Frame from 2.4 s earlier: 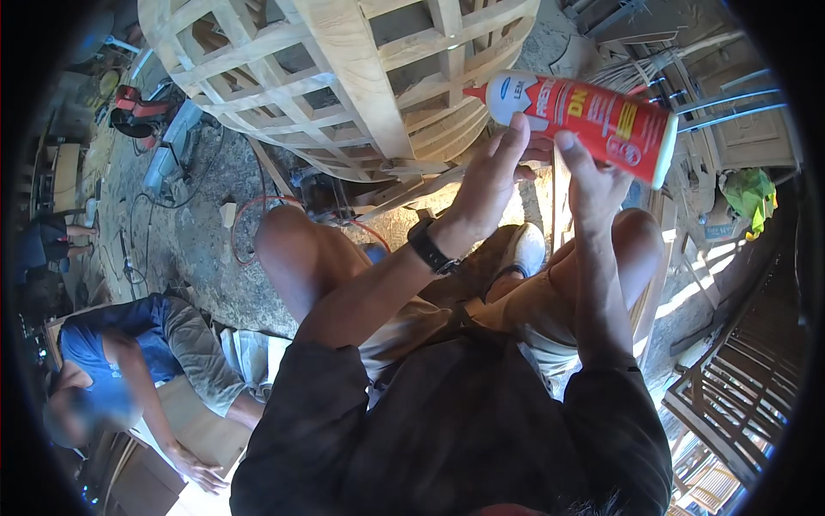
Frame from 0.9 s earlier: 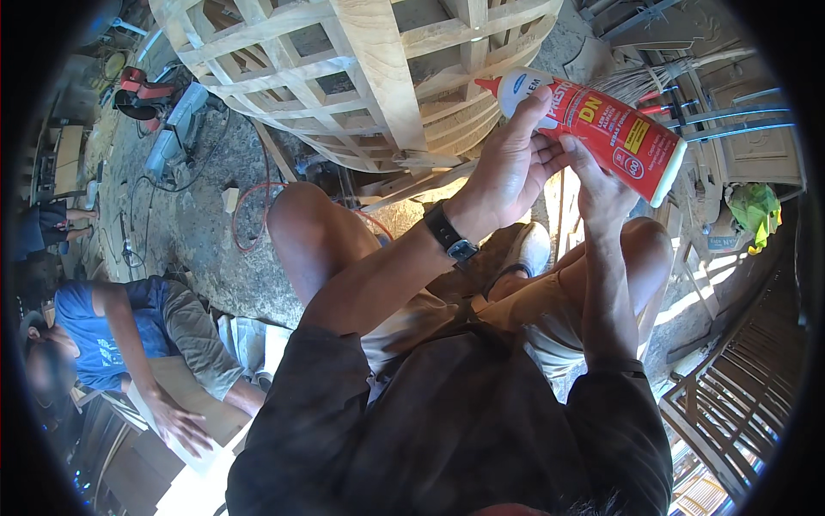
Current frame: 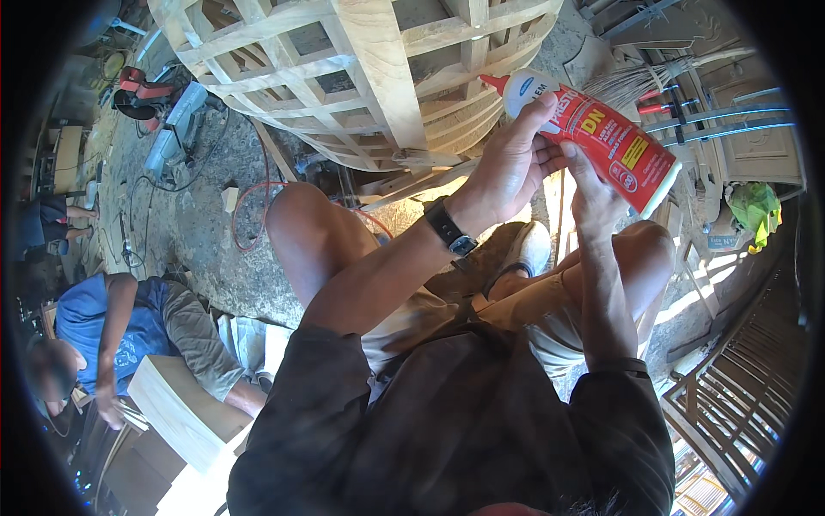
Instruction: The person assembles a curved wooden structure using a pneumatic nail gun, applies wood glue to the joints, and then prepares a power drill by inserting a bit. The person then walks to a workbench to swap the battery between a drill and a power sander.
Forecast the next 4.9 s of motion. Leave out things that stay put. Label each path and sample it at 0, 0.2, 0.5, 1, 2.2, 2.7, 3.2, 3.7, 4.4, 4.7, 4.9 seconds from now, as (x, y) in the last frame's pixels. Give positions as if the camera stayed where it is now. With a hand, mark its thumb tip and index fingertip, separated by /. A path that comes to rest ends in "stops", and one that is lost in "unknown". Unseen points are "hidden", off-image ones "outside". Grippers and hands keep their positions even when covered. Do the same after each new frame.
red and white glue bottle: (588, 133) (585, 141) (564, 165) (514, 187) (309, 293) stops
left hand: (542, 94)/(565, 110) (541, 102)/(562, 113) (526, 119)/(552, 126) (487, 135)/(519, 140) (270, 315)/(273, 247) (269, 310)/(276, 250) (265, 312)/(281, 247) stops
right hand: (566, 145)/(589, 123) (557, 154)/(579, 128) (532, 172)/(564, 136) (498, 195)/(520, 157) (436, 85)/(475, 86) (441, 111)/(477, 93) (447, 120)/(476, 83) (442, 137)/(483, 86) (504, 121)/(493, 82) (486, 128)/(482, 98) (469, 126)/(473, 96)

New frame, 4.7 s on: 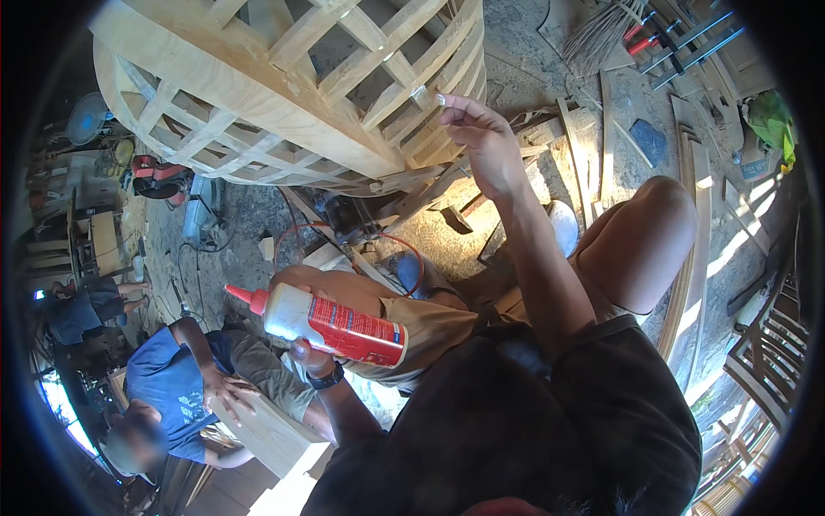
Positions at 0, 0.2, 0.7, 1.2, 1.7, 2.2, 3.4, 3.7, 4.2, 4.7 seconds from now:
left hand: (292, 347)/(304, 291) (293, 347)/(302, 291) (294, 347)/(302, 290) (297, 345)/(304, 289) (291, 350)/(303, 294) (294, 349)/(302, 294) (300, 345)/(301, 291) (300, 347)/(300, 293) (305, 344)/(302, 290) (307, 339)/(302, 287)
right hand: (451, 132)/(438, 103) (434, 136)/(430, 104) (377, 121)/(420, 90) (392, 130)/(425, 97) (463, 120)/(452, 77) (437, 136)/(431, 101) (406, 162)/(430, 90) (406, 165)/(423, 94) (469, 124)/(443, 80) (442, 141)/(434, 91)

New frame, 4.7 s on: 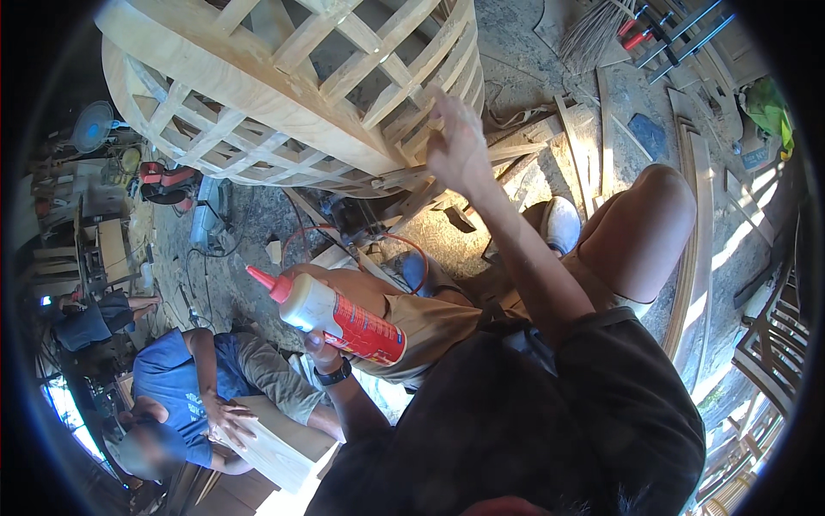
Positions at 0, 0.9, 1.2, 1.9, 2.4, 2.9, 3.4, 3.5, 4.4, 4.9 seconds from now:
right hand: (443, 138)/(433, 90) (420, 161)/(417, 104) (415, 143)/(405, 106) (411, 155)/(433, 110) (425, 139)/(427, 103) (410, 145)/(425, 86) (409, 143)/(436, 84) (400, 144)/(429, 84) (422, 143)/(430, 83) (421, 149)/(436, 83)

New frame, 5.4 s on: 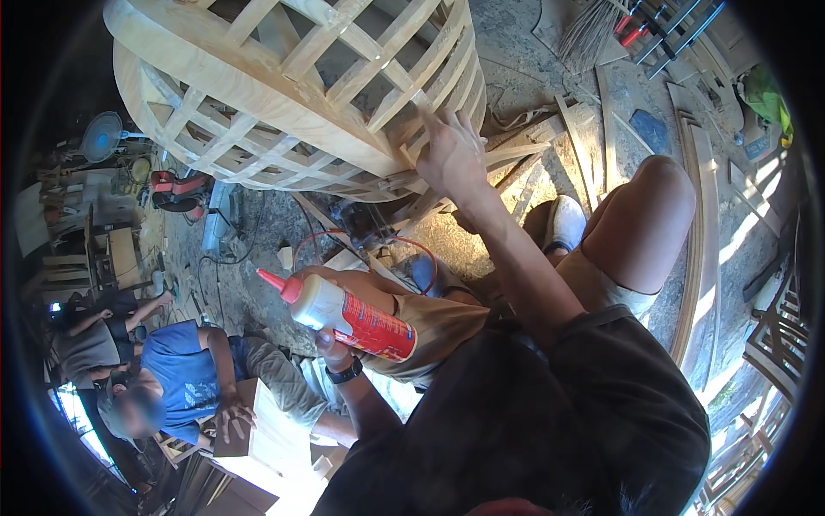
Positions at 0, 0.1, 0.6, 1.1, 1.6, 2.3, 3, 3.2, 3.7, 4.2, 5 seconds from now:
red and white glue bottle: (349, 320) (349, 317) (349, 317) (347, 315) (354, 307) (345, 319) (405, 273) (495, 201) (731, 136) hidden hidden
narrow wooden strip: (423, 206) (423, 206) (423, 206) (423, 206) (423, 206) (423, 206) (423, 206) (423, 206) (443, 181) (441, 180) (417, 187)
left hand: (323, 334)/(321, 287) (325, 334)/(321, 286) (324, 334)/(321, 285) (320, 331)/(323, 285) (332, 326)/(311, 286) (316, 344)/(304, 297) (421, 298)/(386, 262) (521, 235)/(481, 182) (443, 192)/(422, 190) (447, 196)/(427, 191) (420, 203)/(407, 203)
right hand: (427, 155)/(430, 96) (430, 151)/(431, 93) (426, 151)/(428, 99) (425, 160)/(417, 118) (502, 142)/(505, 147) (502, 153)/(507, 153) (476, 257)/(453, 207) (502, 253)/(490, 169) (709, 127)/(734, 115) (601, 195)/(621, 177) (582, 220)/(595, 207)

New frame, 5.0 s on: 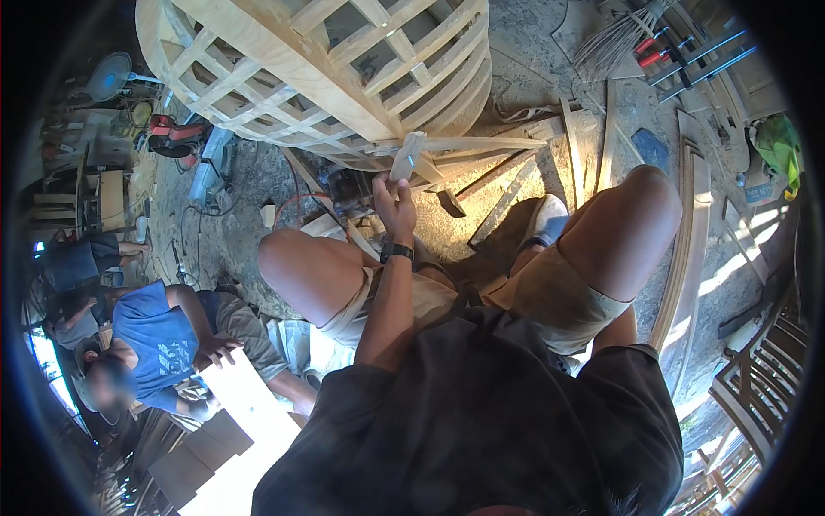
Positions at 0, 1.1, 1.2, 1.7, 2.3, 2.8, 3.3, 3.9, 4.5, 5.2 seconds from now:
narrow wooden strip: (405, 163) (383, 182) (364, 194) hidden hidden hidden hidden hidden hidden hidden
left hand: (405, 178)/(393, 176) (390, 185)/(355, 189) (370, 191)/(335, 191) (303, 239)/(282, 235) (324, 212)/(301, 202) (212, 395)/(222, 389) (258, 415)/(268, 408) (341, 498)/(354, 491) (290, 483)/(304, 475) (120, 286)/(130, 285)
right hand: (564, 222)/(580, 212) (655, 242)/(660, 247) (689, 234)/(689, 239) (556, 74)/(561, 72) (558, 79)/(552, 95) outside outside unknown

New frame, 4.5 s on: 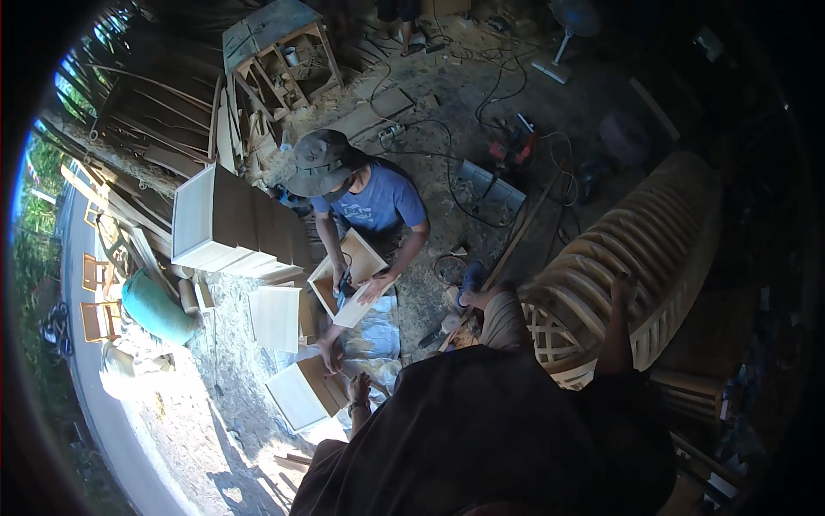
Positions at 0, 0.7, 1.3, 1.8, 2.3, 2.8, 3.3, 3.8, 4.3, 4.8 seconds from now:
left hand: (361, 370)/(365, 371) (436, 206)/(434, 208) (408, 171)/(407, 180) (379, 93)/(379, 97) (387, 94)/(387, 97) (419, 60)/(416, 62) (460, 38)/(459, 39) (538, 31)/(539, 33) (578, 46)/(576, 50) (589, 51)/(587, 52)
right hand: (623, 272)/(626, 276) (593, 206)/(594, 208) (571, 251)/(569, 255) (534, 166)/(536, 171) (526, 152)/(534, 159) (539, 106)/(541, 110) (567, 68)/(567, 74) (571, 102)/(568, 106) (594, 118)/(594, 119) (648, 121)/(647, 126)

